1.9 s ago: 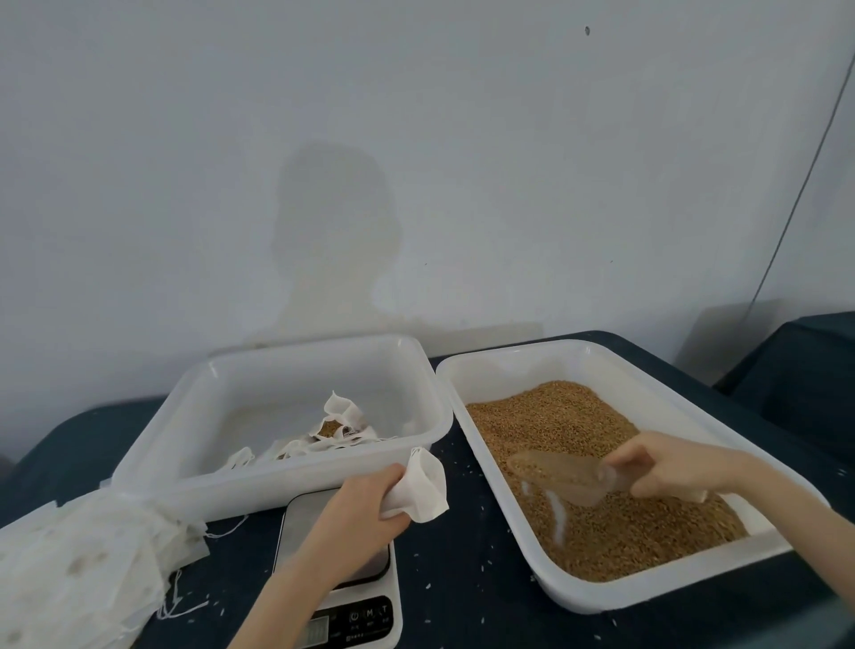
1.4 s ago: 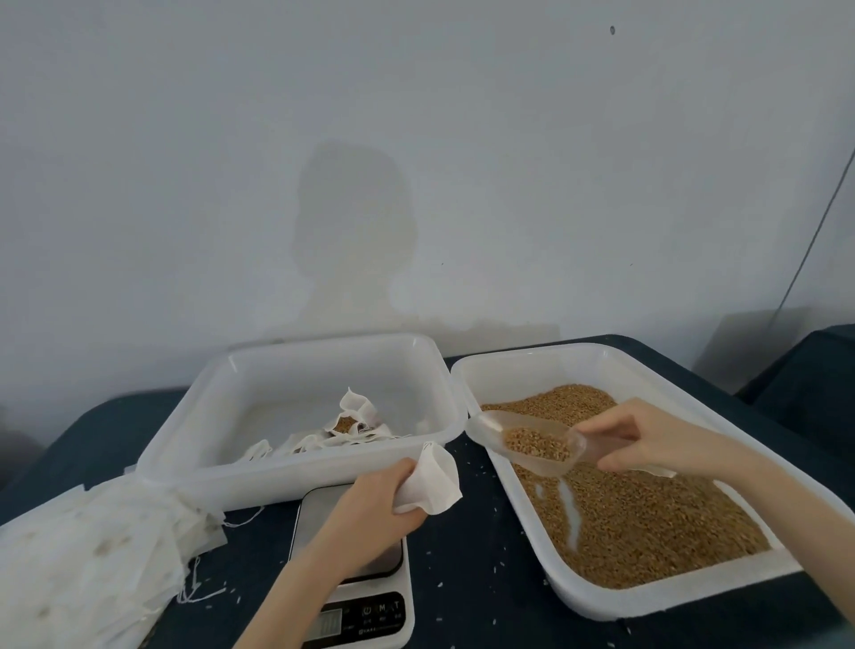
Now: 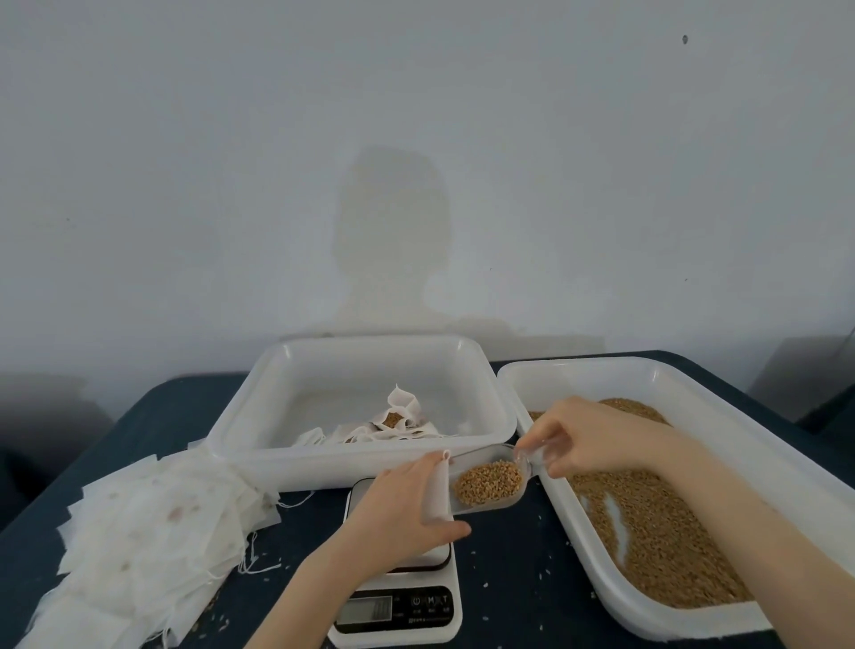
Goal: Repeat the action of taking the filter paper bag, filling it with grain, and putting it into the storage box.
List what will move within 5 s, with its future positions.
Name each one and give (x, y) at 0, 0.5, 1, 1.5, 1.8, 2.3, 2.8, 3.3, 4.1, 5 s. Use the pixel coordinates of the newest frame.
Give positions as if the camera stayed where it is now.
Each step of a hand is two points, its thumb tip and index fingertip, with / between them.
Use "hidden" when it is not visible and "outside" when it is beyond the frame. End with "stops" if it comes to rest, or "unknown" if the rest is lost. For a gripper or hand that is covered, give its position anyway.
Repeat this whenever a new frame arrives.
clear plastic scoop: (497, 479) (484, 466) (462, 419) (462, 414) (470, 422) (476, 419) (506, 418) (598, 467) (599, 499) (601, 497)
white filter paper bag: (437, 492) (432, 489) (432, 468) (430, 465) (419, 462) (421, 467) (435, 462) (407, 505) (399, 509) (384, 501)
left hand: (473, 520)/(451, 443) (468, 511)/(444, 452) (471, 480)/(435, 471) (467, 469)/(429, 460) (456, 468)/(420, 415) (454, 494)/(416, 413) (447, 445)/(457, 451) (400, 507)/(403, 482) (301, 497)/(316, 493) (369, 473)/(394, 477)
right hand: (549, 472)/(505, 456) (539, 444)/(492, 439) (475, 363)/(451, 372) (479, 360)/(448, 369) (499, 393)/(463, 381) (511, 437)/(500, 423) (521, 433)/(527, 422) (613, 481)/(623, 494) (568, 448)/(576, 441) (369, 512)/(382, 486)

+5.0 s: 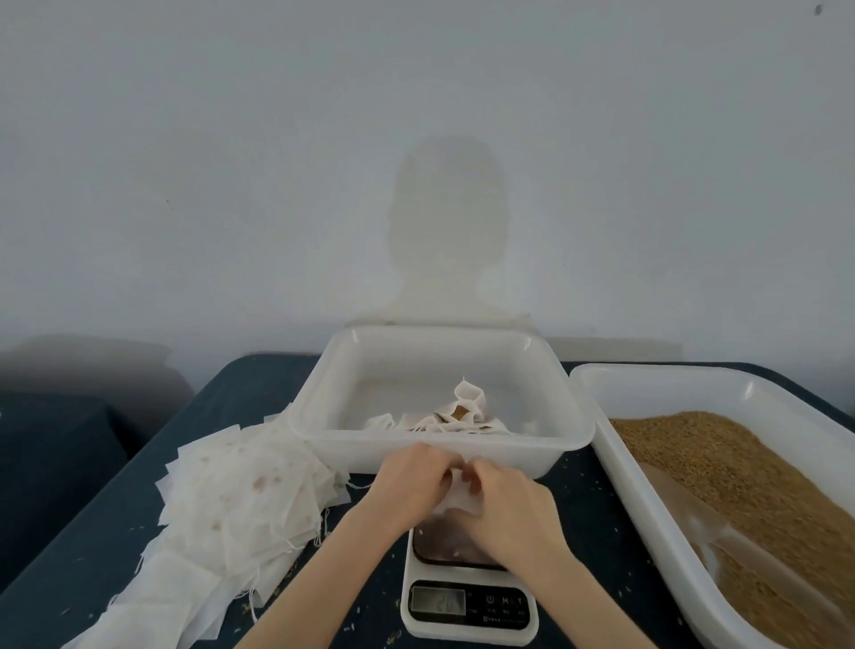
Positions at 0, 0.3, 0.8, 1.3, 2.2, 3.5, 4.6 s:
white filter paper bag: (458, 492) (437, 414) (393, 426) (391, 417) stops
white filter paper bag: hidden hidden hidden hidden (340, 474) (428, 501) (467, 489)
left hand: (442, 463)/(466, 469) (427, 380)/(442, 385) (378, 414)/(380, 419) (291, 443)/(301, 446) (334, 503)/(337, 479) (414, 467)/(425, 473) (492, 549)/(482, 434)
right hand: (444, 502)/(456, 477) (447, 393)/(458, 410) (407, 419)/(397, 420) (379, 432)/(362, 439) (340, 472)/(331, 507) (430, 482)/(432, 488) (476, 491)/(455, 482)

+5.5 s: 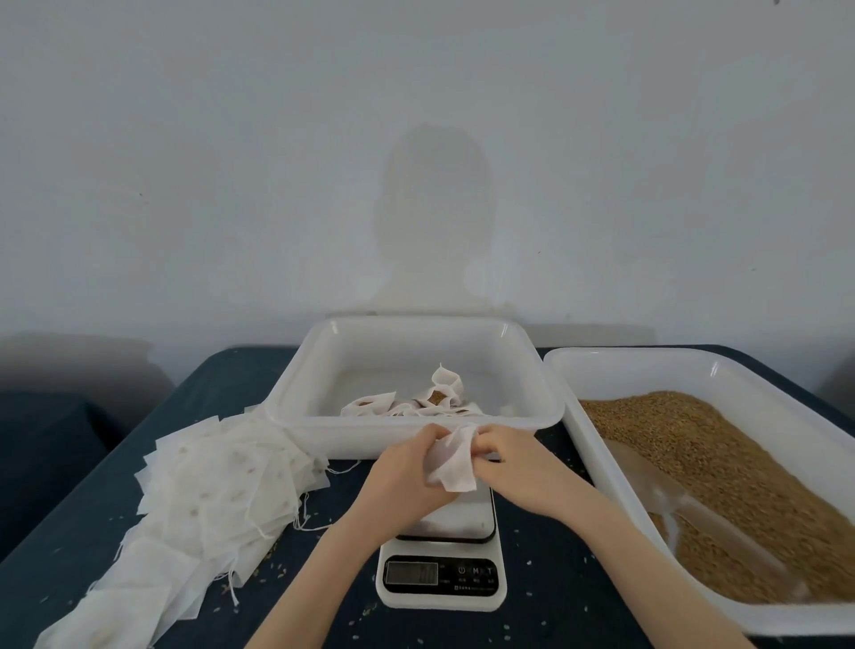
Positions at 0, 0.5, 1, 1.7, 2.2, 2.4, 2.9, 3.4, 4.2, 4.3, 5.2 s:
clear plastic scoop: (661, 491) (661, 491) (661, 487) (661, 481) (709, 454) (704, 447) (699, 450) (696, 417) (709, 428) (713, 422) (632, 444)
white filter paper bag: (453, 460) (452, 475) (462, 462) (495, 456) (511, 456) (523, 455) (586, 441) (578, 421) (562, 439) (560, 436) (516, 438)
left hand: (468, 482)/(457, 442) (461, 514)/(458, 444) (470, 487)/(465, 466) (512, 493)/(495, 429) (528, 480)/(508, 431) (538, 480)/(523, 430) (599, 465)/(583, 409) (601, 445)/(582, 406) (582, 462)/(561, 413) (580, 459)/(558, 411) (533, 469)/(517, 410)
right hand: (467, 462)/(451, 471) (452, 489)/(430, 466) (517, 443)/(503, 438) (677, 505)/(695, 506) (724, 455)/(718, 453) (728, 451)/(724, 445) (723, 463)/(723, 463) (700, 434)/(706, 447) (721, 456)/(713, 448) (722, 454)/(711, 445) (671, 466)/(626, 445)

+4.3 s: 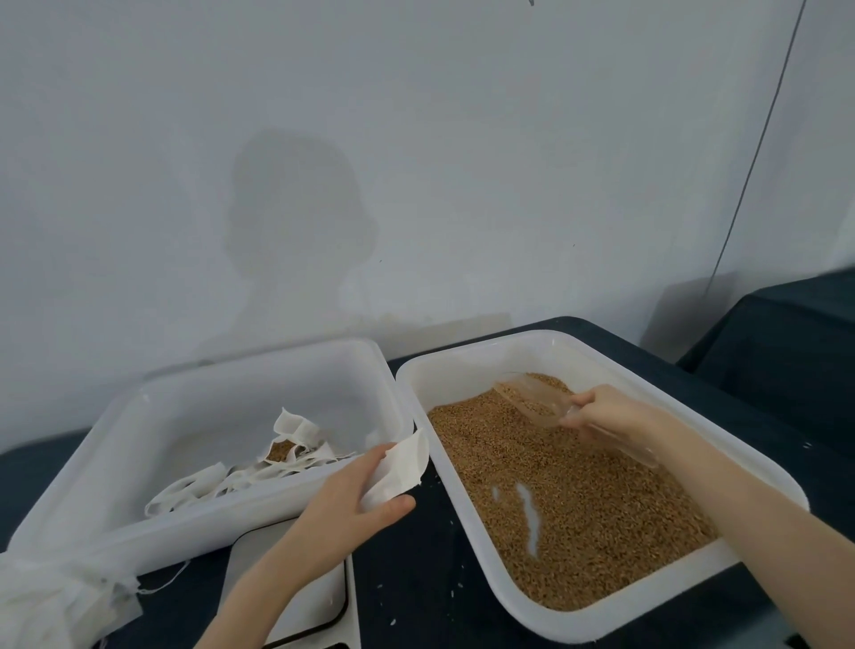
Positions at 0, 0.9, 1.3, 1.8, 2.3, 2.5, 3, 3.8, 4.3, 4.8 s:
clear plastic scoop: (548, 404) (456, 468) (454, 465) (451, 475) (427, 483) (423, 486) (399, 468) (374, 437) (441, 420) (546, 452)
white filter paper bag: (398, 470) (346, 489) (343, 492) (351, 495) (348, 503) (346, 507) (346, 504) (352, 488) (353, 492) (375, 502)
left hand: (415, 493)/(398, 439) (364, 523)/(348, 453) (358, 522)/(343, 455) (364, 527)/(352, 456) (371, 519)/(371, 457) (367, 518)/(366, 463) (374, 527)/(352, 454) (380, 509)/(345, 437) (383, 501)/(363, 456) (404, 519)/(383, 456)
right hand: (563, 430)/(554, 423) (494, 479)/(458, 464) (493, 479)/(466, 472) (480, 487)/(460, 481) (463, 494)/(457, 496) (463, 495)/(480, 488) (430, 456)/(418, 445) (399, 414)/(385, 389) (480, 417)/(466, 404) (565, 463)/(569, 459)

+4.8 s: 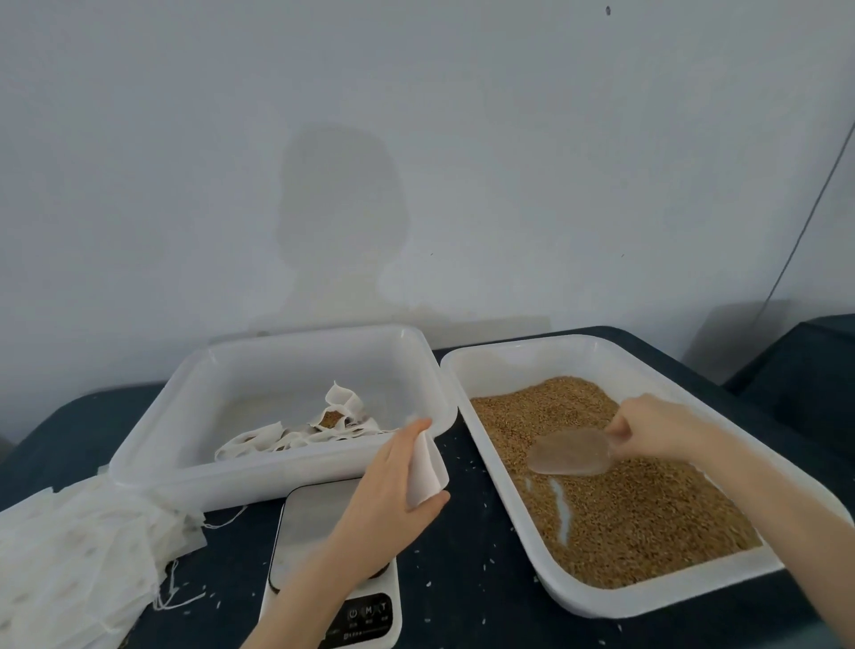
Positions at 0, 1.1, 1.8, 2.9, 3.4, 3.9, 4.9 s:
clear plastic scoop: (584, 451) (571, 422) (492, 453) (452, 410) (467, 432) (519, 408) (471, 417)
white filter paper bag: (426, 470) (415, 467) (411, 473) (405, 457) (390, 472) (373, 455) (335, 507)
left hand: (450, 490)/(439, 428) (441, 487)/(425, 424) (444, 496)/(424, 428) (431, 468)/(417, 457) (417, 447)/(416, 414) (389, 429)/(393, 430) (297, 499)/(303, 477)
right hand: (603, 463)/(607, 459) (606, 439)/(590, 426) (527, 468)/(502, 448) (469, 382)/(450, 370) (496, 432)/(474, 417) (536, 427)/(523, 407) (457, 416)/(452, 407)

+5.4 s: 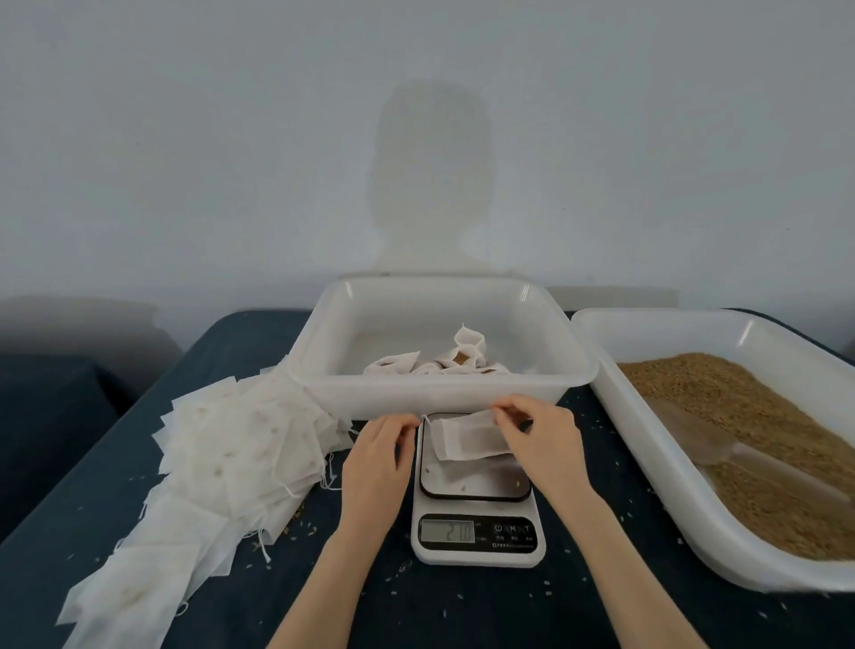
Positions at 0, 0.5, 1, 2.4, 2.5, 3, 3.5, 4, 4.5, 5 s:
white filter paper bag: (469, 436) (474, 438) (474, 438) (437, 355) (439, 355) (431, 355) stops
white filter paper bag: hidden hidden hidden hidden hidden hidden (258, 424) (267, 395) (444, 393) (477, 430)
left hand: (409, 432)/(419, 426) (405, 431)/(410, 424) (405, 443)/(414, 422) (416, 345)/(427, 355) (414, 351)/(423, 364) (364, 328)/(377, 329) (266, 446)/(269, 415) (267, 406)/(267, 393) (445, 425)/(442, 407) (496, 464)/(473, 363)
right hand: (494, 411)/(488, 413) (524, 425)/(519, 418) (522, 429)/(517, 422) (521, 432)/(518, 423) (518, 431)/(514, 423) (512, 432)/(507, 421) (434, 490)/(421, 489) (380, 459)/(367, 465) (448, 405)/(439, 422) (466, 417)/(503, 441)

